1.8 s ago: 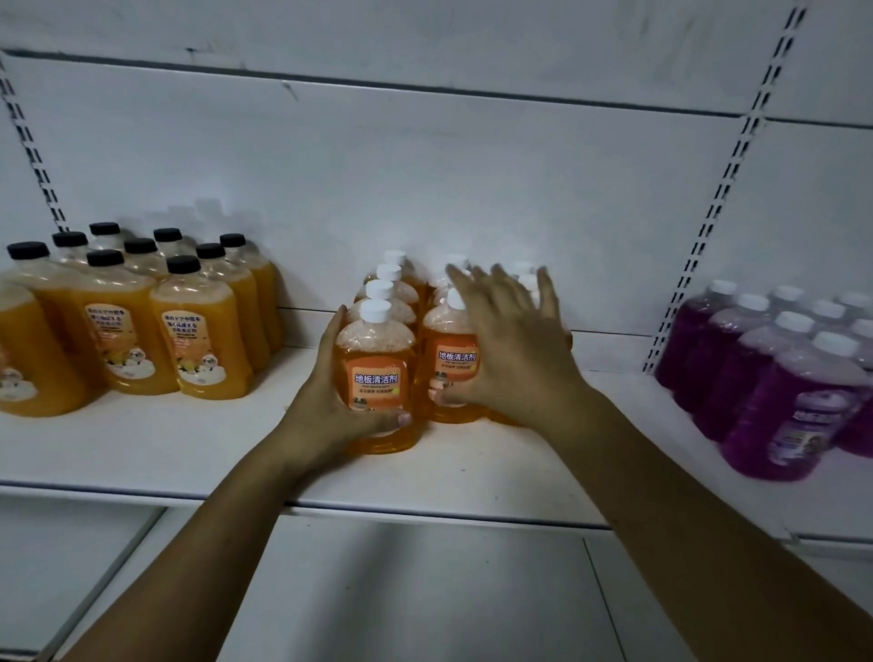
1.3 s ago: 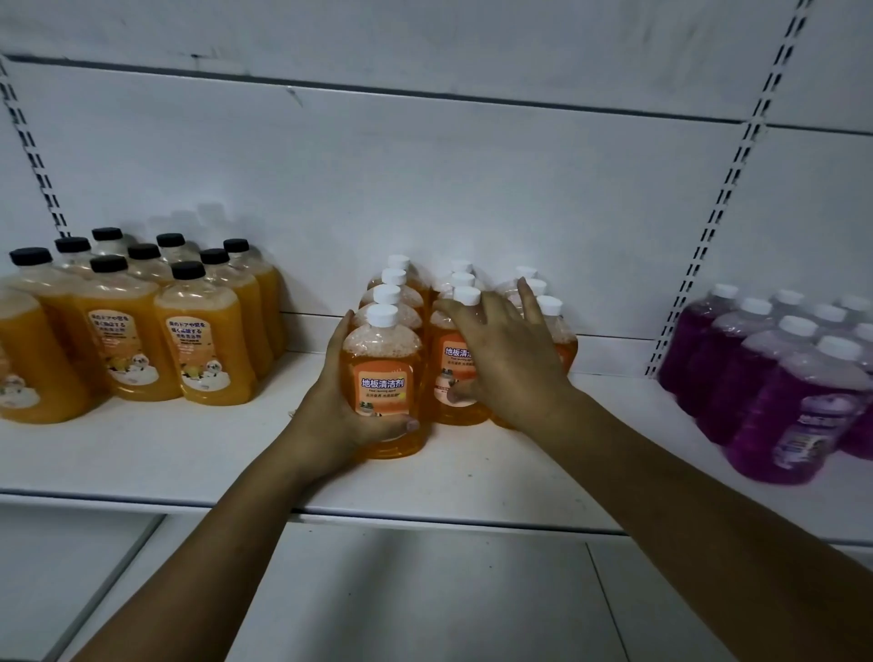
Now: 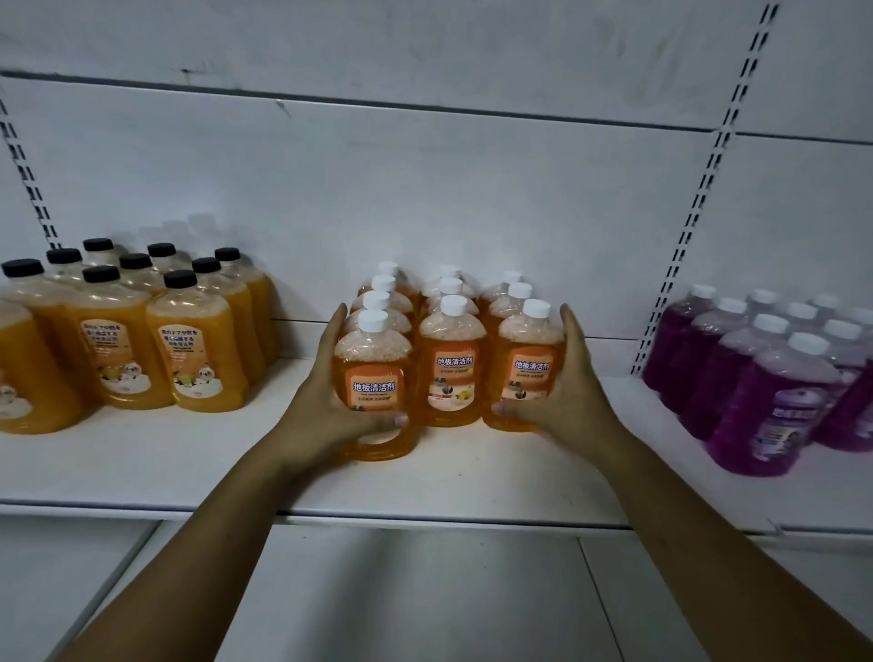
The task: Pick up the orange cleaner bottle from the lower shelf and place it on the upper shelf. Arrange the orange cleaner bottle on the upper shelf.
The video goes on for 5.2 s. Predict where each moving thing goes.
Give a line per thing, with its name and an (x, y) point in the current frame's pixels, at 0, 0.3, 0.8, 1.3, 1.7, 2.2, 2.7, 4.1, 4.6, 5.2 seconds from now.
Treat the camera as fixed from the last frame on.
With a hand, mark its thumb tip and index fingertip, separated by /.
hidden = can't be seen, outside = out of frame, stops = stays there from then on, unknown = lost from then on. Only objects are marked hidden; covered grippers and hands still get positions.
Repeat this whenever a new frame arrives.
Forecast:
orange cleaner bottle with white cap: (527, 370) (522, 366) (522, 368) (519, 368) (520, 369) (521, 369) (523, 368) (509, 379) (509, 379) hidden
left hand: (410, 416)/(353, 304) (409, 421)/(356, 309) (311, 286)/(328, 278) (345, 297)/(384, 303) (335, 291)/(369, 300) (331, 299)/(360, 300) (417, 422)/(356, 321) (352, 408)/(289, 299) outside outside
right hand: (491, 407)/(554, 308) (487, 404)/(535, 325) (552, 305)/(552, 298) (556, 302)/(511, 310) (548, 295)/(519, 307) (518, 339)/(515, 327) (489, 404)/(512, 341) (467, 379)/(500, 284) (184, 645)/(192, 469) outside

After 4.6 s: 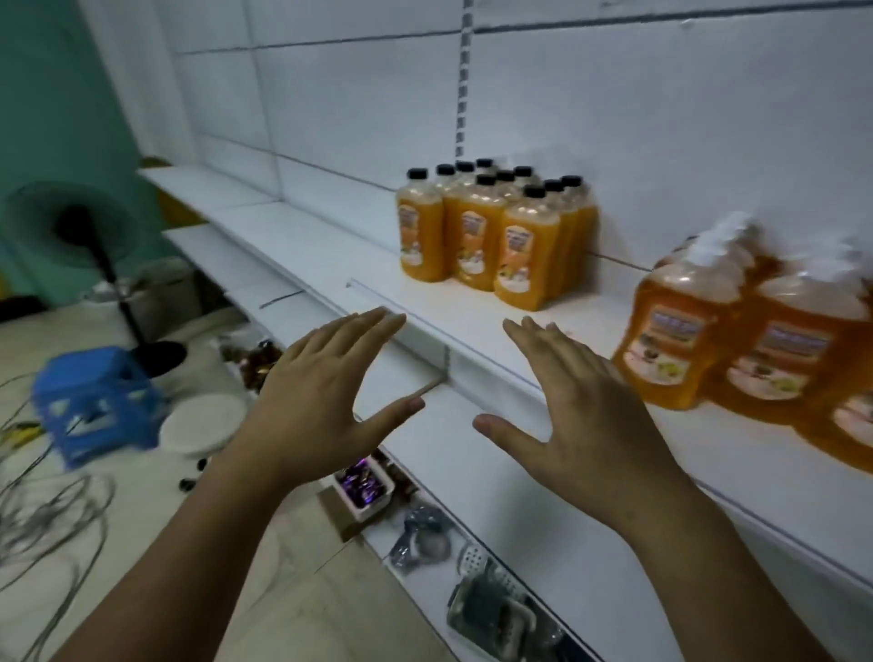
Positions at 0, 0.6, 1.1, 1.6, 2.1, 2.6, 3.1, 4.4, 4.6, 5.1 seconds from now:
wide orange cleaner bottle with black cap: (527, 252) (527, 252) (527, 252) (527, 252) (531, 260) (523, 254) (487, 234) (488, 232) (484, 228) (476, 224)
left hand: (420, 396)/(402, 311) (185, 438)/(187, 381) (243, 325)/(260, 286) (376, 246)/(376, 193) (416, 260)/(433, 212) (414, 260)/(433, 210) (405, 216)/(441, 197) (417, 231)/(441, 214) (407, 223)/(441, 214) (412, 229)/(441, 213)
right hand: (475, 412)/(508, 315) (258, 401)/(301, 346) (319, 326)/(368, 279) (463, 249)/(547, 206) (499, 281)/(529, 258) (493, 279)/(530, 256) (479, 213)/(535, 207) (487, 251)/(527, 242) (482, 252)/(529, 240) (482, 256)/(526, 242)

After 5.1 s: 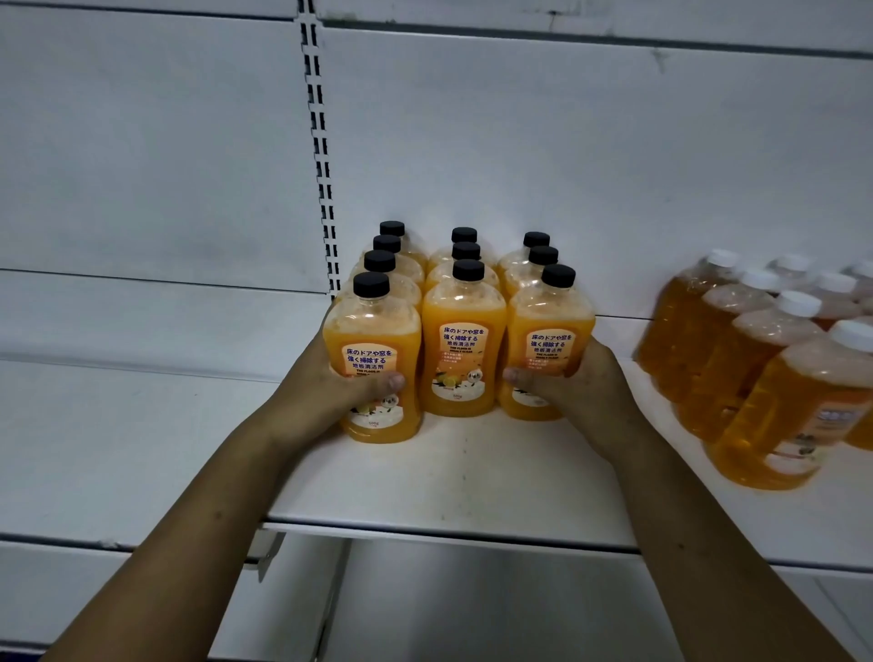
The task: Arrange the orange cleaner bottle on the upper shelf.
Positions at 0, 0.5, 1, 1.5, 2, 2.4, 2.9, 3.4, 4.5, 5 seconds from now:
left hand: (406, 377)/(384, 315) (404, 422)/(390, 337) (398, 409)/(335, 267) (413, 408)/(341, 279) (410, 409)/(340, 281) (407, 412)/(339, 285) (349, 254)/(329, 226) (378, 232)/(402, 258) (394, 416)/(371, 318) (400, 412)/(375, 321)
right hand: (512, 373)/(530, 325) (505, 410)/(531, 329) (509, 345)/(611, 225) (429, 396)/(427, 275) (434, 390)/(430, 279) (447, 370)/(431, 278) (474, 298)/(537, 184) (538, 238)/(540, 245) (504, 376)/(538, 308) (506, 381)/(542, 309)

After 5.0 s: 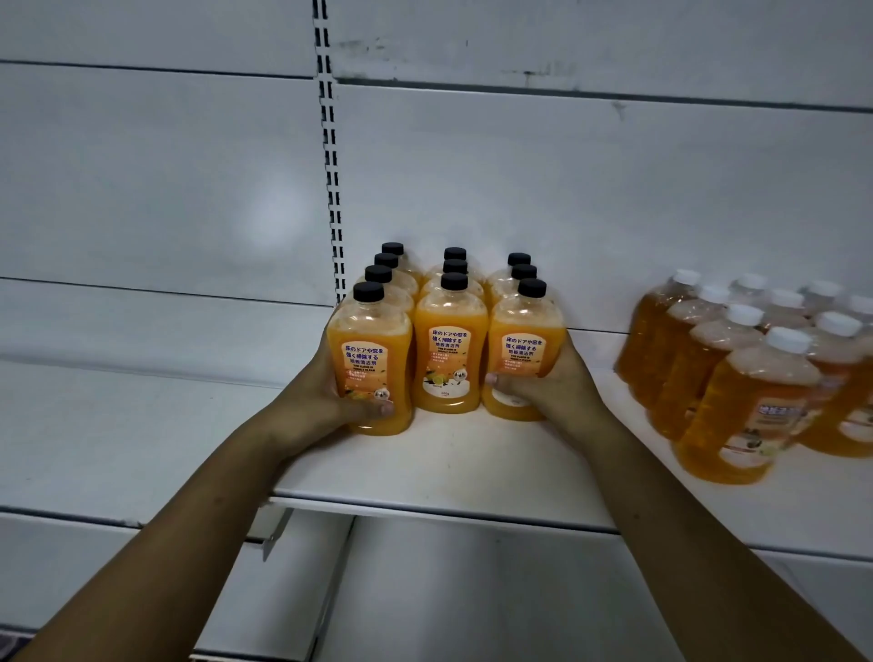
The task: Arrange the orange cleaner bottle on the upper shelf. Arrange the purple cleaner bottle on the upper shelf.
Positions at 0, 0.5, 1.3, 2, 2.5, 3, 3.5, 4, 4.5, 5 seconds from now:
left hand: (394, 406)/(374, 328) (383, 433)/(313, 347) outside/(554, 655) unknown
right hand: (488, 382)/(524, 320) (514, 407)/(542, 351) outside unknown

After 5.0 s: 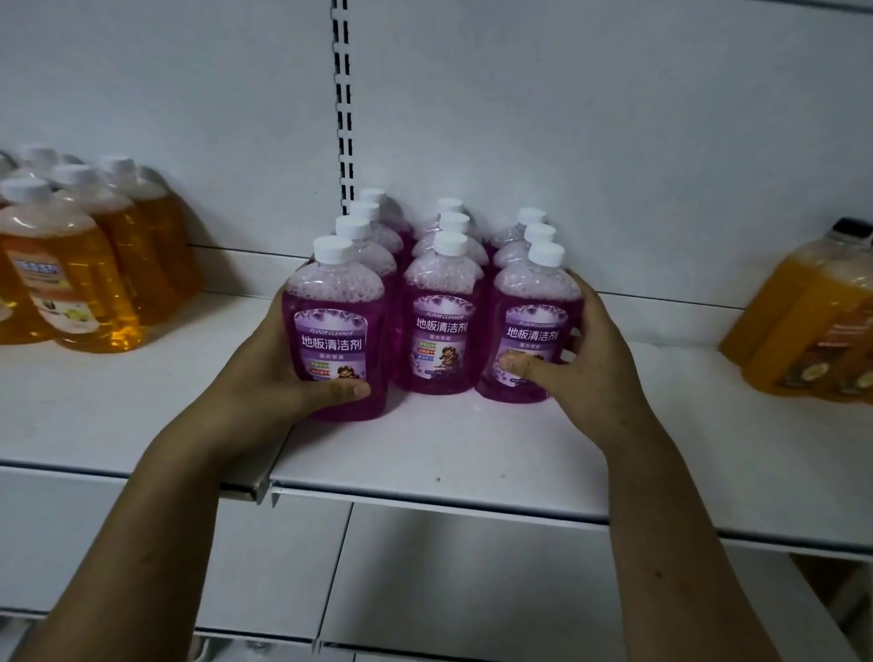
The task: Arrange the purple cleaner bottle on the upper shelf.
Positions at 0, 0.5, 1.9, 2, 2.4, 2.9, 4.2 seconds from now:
purple cleaner bottle: (532, 328) (514, 327) (530, 328) stops
left hand: (366, 394)/(342, 287) (371, 378)/(298, 228) (302, 239)/(364, 259) (307, 238)/(368, 257) (308, 238)/(370, 255) (371, 403)/(329, 266) (364, 393)/(312, 253)
right hand: (504, 362)/(551, 273) (445, 347)/(532, 228) (523, 304)/(513, 291) (519, 314)/(507, 295) (511, 314)/(507, 300) (492, 384)/(504, 325) (496, 367)/(521, 297)

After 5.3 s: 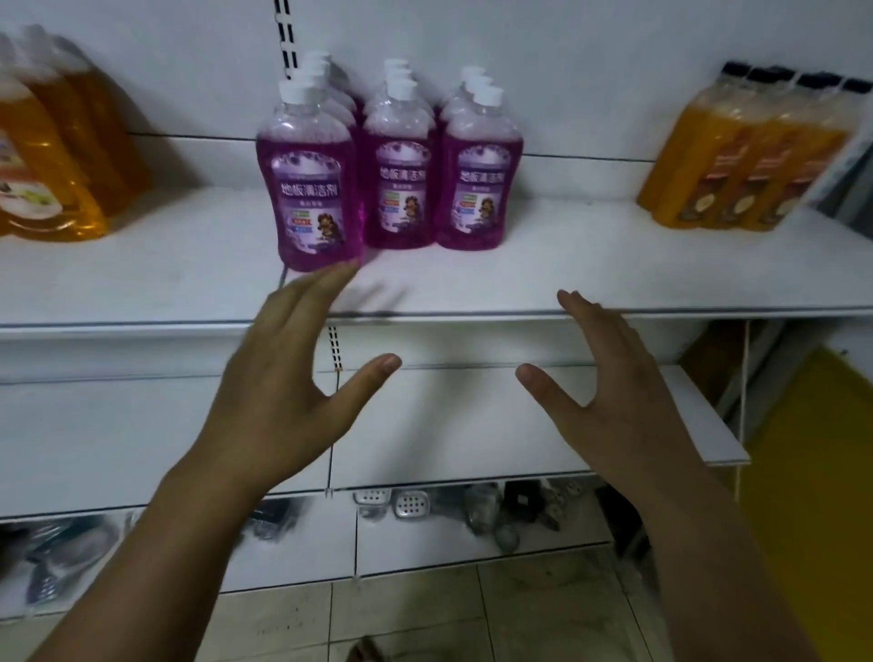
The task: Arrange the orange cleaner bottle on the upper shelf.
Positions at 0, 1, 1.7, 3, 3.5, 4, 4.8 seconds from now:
left hand: (394, 359)/(353, 265) outside outside (775, 176)/(707, 125) (750, 181)/(701, 125) (752, 185)/(706, 127) (740, 200)/(697, 144)
right hand: (525, 370)/(561, 288) outside outside (783, 170)/(804, 134) (776, 176)/(802, 137) (778, 188)/(792, 145) (764, 223)/(761, 182)

